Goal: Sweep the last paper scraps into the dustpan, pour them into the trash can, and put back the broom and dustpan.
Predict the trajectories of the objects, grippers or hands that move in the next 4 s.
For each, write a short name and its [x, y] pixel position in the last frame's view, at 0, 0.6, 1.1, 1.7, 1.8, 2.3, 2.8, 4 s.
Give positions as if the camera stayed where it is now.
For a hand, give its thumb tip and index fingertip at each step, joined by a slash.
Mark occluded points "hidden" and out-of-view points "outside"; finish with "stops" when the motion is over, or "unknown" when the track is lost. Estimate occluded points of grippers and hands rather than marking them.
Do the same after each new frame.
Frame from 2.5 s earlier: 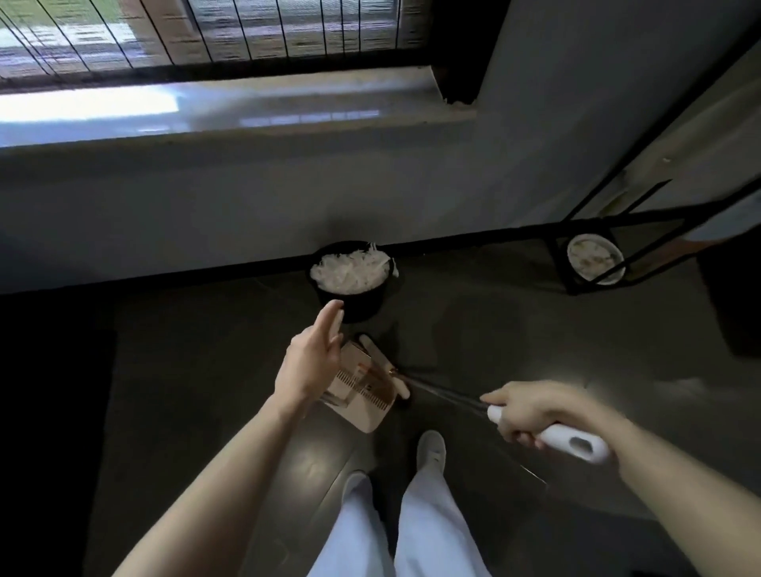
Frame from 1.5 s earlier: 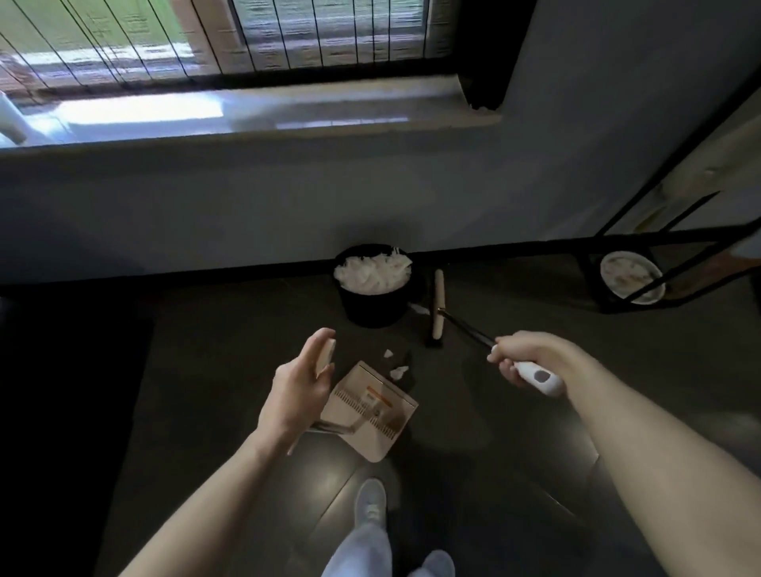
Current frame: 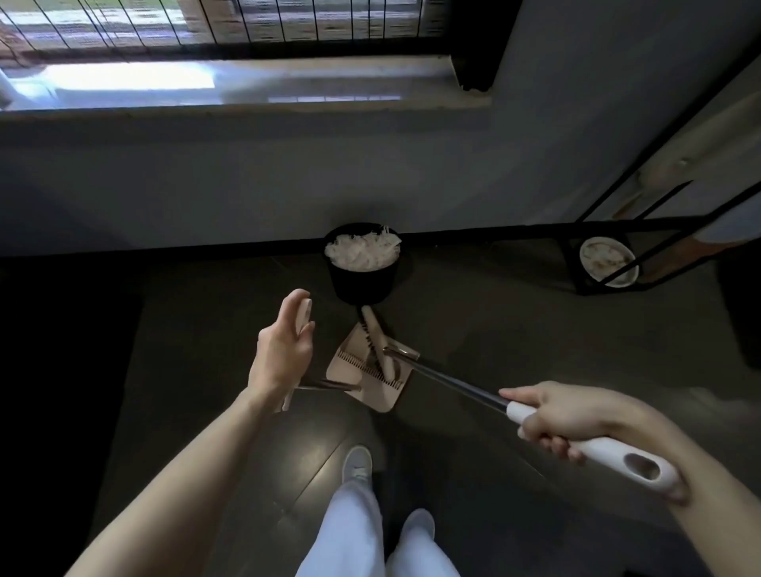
white-handled broom: [482, 396] [634, 428] [664, 449] [513, 488] [510, 490] [564, 485] [556, 495] [521, 461]
long-handled beige dustpan: [366, 371] [413, 458] [385, 478] [320, 279] [334, 282] [358, 277] [374, 264] [291, 344]
left hand: [309, 323]/[307, 294] [338, 413]/[340, 372] [197, 375]/[176, 305] [302, 410]/[357, 412] [338, 441]/[380, 418] [393, 439]/[412, 362] [371, 454]/[399, 389] [318, 480]/[310, 368]
right hand: [525, 429]/[496, 384] [684, 482]/[662, 435] [698, 464]/[749, 509] [544, 525]/[543, 498] [543, 529]/[539, 499] [580, 522]/[592, 519] [575, 525]/[570, 506] [550, 482]/[529, 453]

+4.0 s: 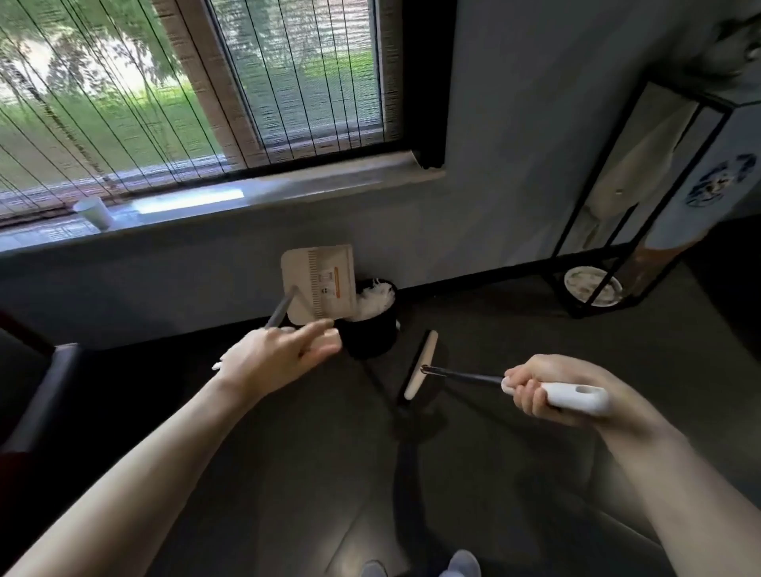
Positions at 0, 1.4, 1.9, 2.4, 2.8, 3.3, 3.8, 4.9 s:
white-handled broom: [485, 379] [479, 254] [474, 236] [478, 223] [481, 247] [482, 254] [508, 259] [518, 366]
long-handled beige dustpan: [315, 284] [434, 296] [442, 267] [439, 270] [437, 274] [440, 278] [441, 296] [411, 403]
small white paper scrap: hidden hidden hidden [436, 234] [439, 245] [442, 259] hidden hidden
left hand: [335, 340]/[328, 316] [406, 284]/[401, 253] [407, 275]/[403, 244] [409, 279]/[403, 247] [407, 276]/[400, 248] [409, 278]/[401, 248] [408, 293]/[405, 260] [319, 304]/[323, 241]
right hand: [504, 384]/[492, 377] [496, 258]/[484, 252] [489, 234]/[480, 237] [499, 219]/[480, 220] [501, 243]/[482, 246] [502, 256]/[484, 254] [534, 254]/[512, 253] [529, 377]/[538, 375]

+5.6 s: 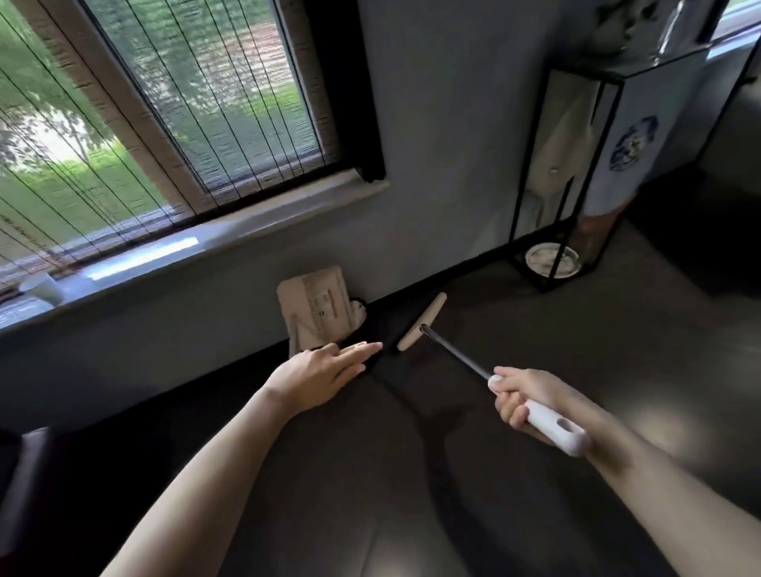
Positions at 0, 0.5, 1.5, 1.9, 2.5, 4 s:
white-handled broom: [473, 364] [490, 371] [473, 391] [477, 392] [381, 286] [213, 260]
long-handled beige dustpan: [314, 309] [328, 297] [320, 276] [318, 289] [293, 412] [182, 295]
left hand: [364, 368]/[382, 338] [354, 343]/[323, 336] [343, 370]/[299, 366] [336, 360]/[289, 360] [123, 305]/[114, 301] [176, 261]/[184, 253]
right hand: [488, 385]/[498, 377] [505, 393]/[497, 377] [490, 408]/[481, 391] [491, 408]/[484, 397] [351, 215]/[361, 212] [207, 239]/[209, 219]

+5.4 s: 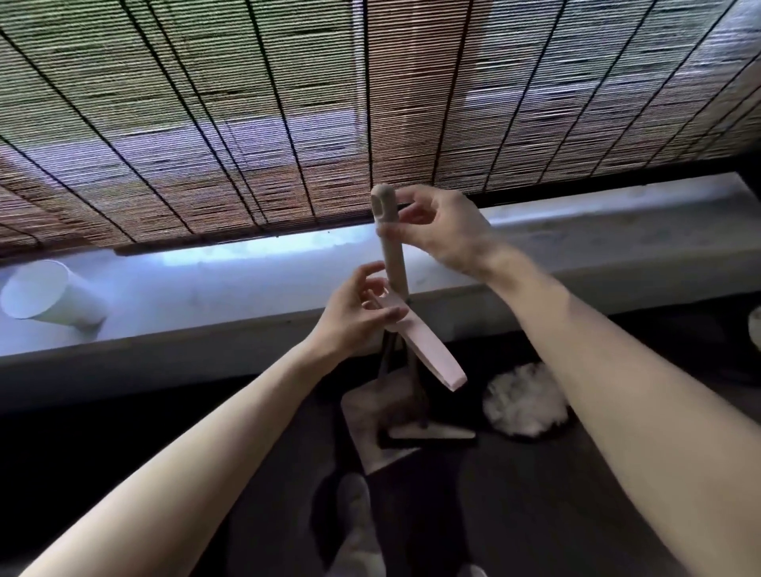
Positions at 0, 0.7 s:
white-handled broom: [402, 303] [450, 308]
right hand: [372, 228]/[378, 211] [443, 218]/[451, 208]

